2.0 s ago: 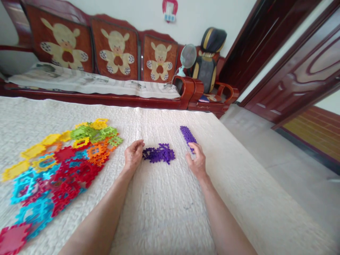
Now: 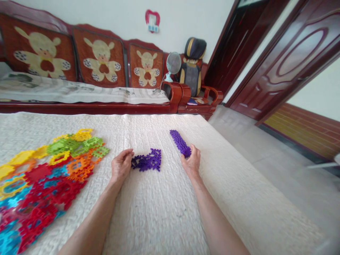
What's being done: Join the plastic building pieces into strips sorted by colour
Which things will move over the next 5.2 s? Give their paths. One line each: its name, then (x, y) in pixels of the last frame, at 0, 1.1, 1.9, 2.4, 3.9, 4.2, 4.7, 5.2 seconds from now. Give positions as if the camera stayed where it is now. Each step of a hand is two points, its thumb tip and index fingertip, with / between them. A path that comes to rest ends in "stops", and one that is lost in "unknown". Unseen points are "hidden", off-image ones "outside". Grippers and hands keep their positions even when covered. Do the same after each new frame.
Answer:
purple square piece with small cutout: (155, 164) (156, 164) (164, 154) (167, 155) (187, 154) (185, 154) stops
right hand: (183, 154)/(190, 144) (158, 171)/(155, 160) (169, 157)/(168, 155) (171, 157)/(171, 151) (184, 156)/(192, 147) (181, 155)/(186, 145) (151, 172)/(144, 161) (149, 172)/(144, 169)

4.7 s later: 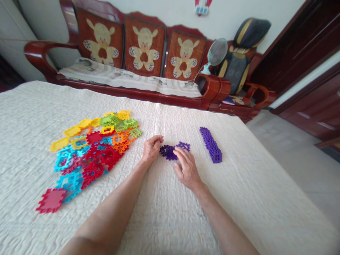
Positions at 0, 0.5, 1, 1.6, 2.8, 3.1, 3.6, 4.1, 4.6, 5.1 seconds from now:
purple square frame piece: hidden (174, 157) (193, 150) (197, 150) (193, 159) (193, 157) (217, 159) stops
left hand: (159, 141)/(163, 138) (162, 142)/(167, 141) (165, 142)/(166, 141) (166, 142)/(166, 141) (166, 142)/(167, 140) (166, 142)/(167, 141) (166, 143)/(166, 142) (165, 143)/(166, 141) (156, 143)/(161, 139) (165, 149)/(167, 150)
right hand: (177, 164)/(173, 151) (176, 163)/(171, 159) (195, 152)/(196, 144) (199, 153)/(202, 144) (194, 162)/(191, 154) (194, 162)/(192, 150) (212, 163)/(220, 154) (214, 161)/(224, 155) (190, 170)/(189, 157) (182, 161)/(182, 152)

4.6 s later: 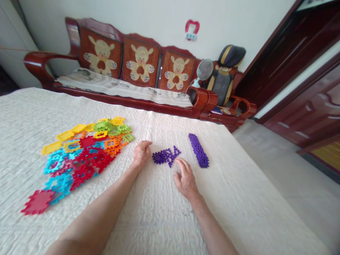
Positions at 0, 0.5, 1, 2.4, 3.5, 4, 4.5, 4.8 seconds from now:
purple square piece with open centre: (161, 157) (161, 157) (164, 155) (166, 155) (170, 155) (169, 154) (175, 157) (213, 166)
left hand: (147, 147)/(152, 144) (155, 153)/(157, 154) (160, 151)/(161, 152) (161, 151)/(160, 156) (167, 158)/(168, 158) (154, 151)/(159, 152) (155, 147)/(156, 145) (154, 147)/(156, 145)
right hand: (178, 172)/(176, 159) (170, 164)/(170, 155) (165, 163)/(167, 152) (172, 158)/(173, 152) (171, 158)/(176, 148) (174, 159)/(179, 147) (174, 161)/(180, 149) (207, 165)/(216, 159)

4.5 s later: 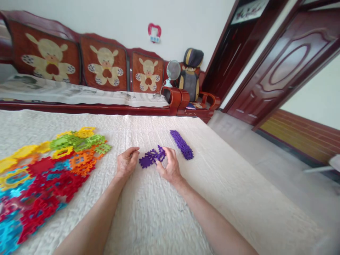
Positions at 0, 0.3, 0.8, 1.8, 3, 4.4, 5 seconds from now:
purple square piece with open centre: (160, 157) (197, 155) (189, 154) (189, 157) (189, 157) (189, 157) hidden
solid purple square piece: (145, 162) (145, 162) (145, 162) (145, 162) (155, 158) (162, 166) (190, 156)
left hand: (137, 152)/(139, 150) (137, 152)/(139, 150) (137, 153)/(139, 150) (146, 161)/(149, 158) (151, 158)/(151, 158) (144, 153)/(145, 151) (141, 153)/(141, 152)
right hand: (160, 162)/(163, 147) (191, 157)/(198, 149) (186, 156)/(191, 149) (165, 171)/(159, 161) (165, 168)/(162, 159) (161, 173)/(162, 158) (187, 158)/(193, 149)

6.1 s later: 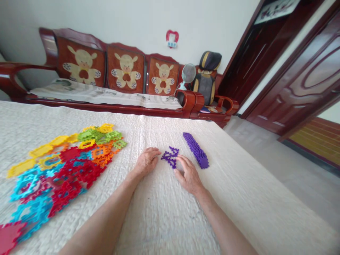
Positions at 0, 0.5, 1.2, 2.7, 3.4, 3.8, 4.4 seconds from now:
purple triangle piece: (173, 163) (172, 163) (172, 161) (203, 163) (202, 167) stops
left hand: (156, 157)/(162, 154) (157, 160)/(164, 156) (166, 161)/(169, 161) (155, 157)/(159, 156) (155, 156)/(159, 156) (161, 159)/(164, 152) (163, 158)/(163, 153)
right hand: (177, 169)/(176, 157) (175, 169)/(171, 162) (176, 165)/(176, 158) (208, 166)/(201, 159) (210, 166)/(204, 155) (181, 162)/(176, 153) (176, 156)/(176, 147)

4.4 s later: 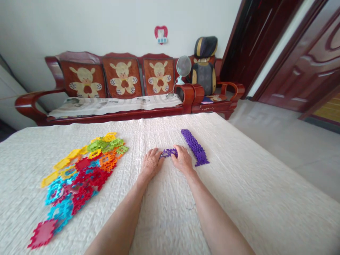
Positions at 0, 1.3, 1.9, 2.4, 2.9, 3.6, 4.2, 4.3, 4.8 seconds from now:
purple triangle piece: (173, 152) (166, 158) (172, 160) (170, 160) (181, 161) (198, 164) (202, 162) (202, 164) (203, 165)
left hand: (162, 158)/(163, 153) (155, 153)/(158, 153) (155, 152)/(159, 154) (158, 154)/(160, 158) (144, 165)/(146, 162) (142, 168)/(144, 165) stops
right hand: (174, 154)/(173, 146) (170, 159)/(165, 154) (172, 160)/(168, 158) (173, 158)/(170, 158) unknown

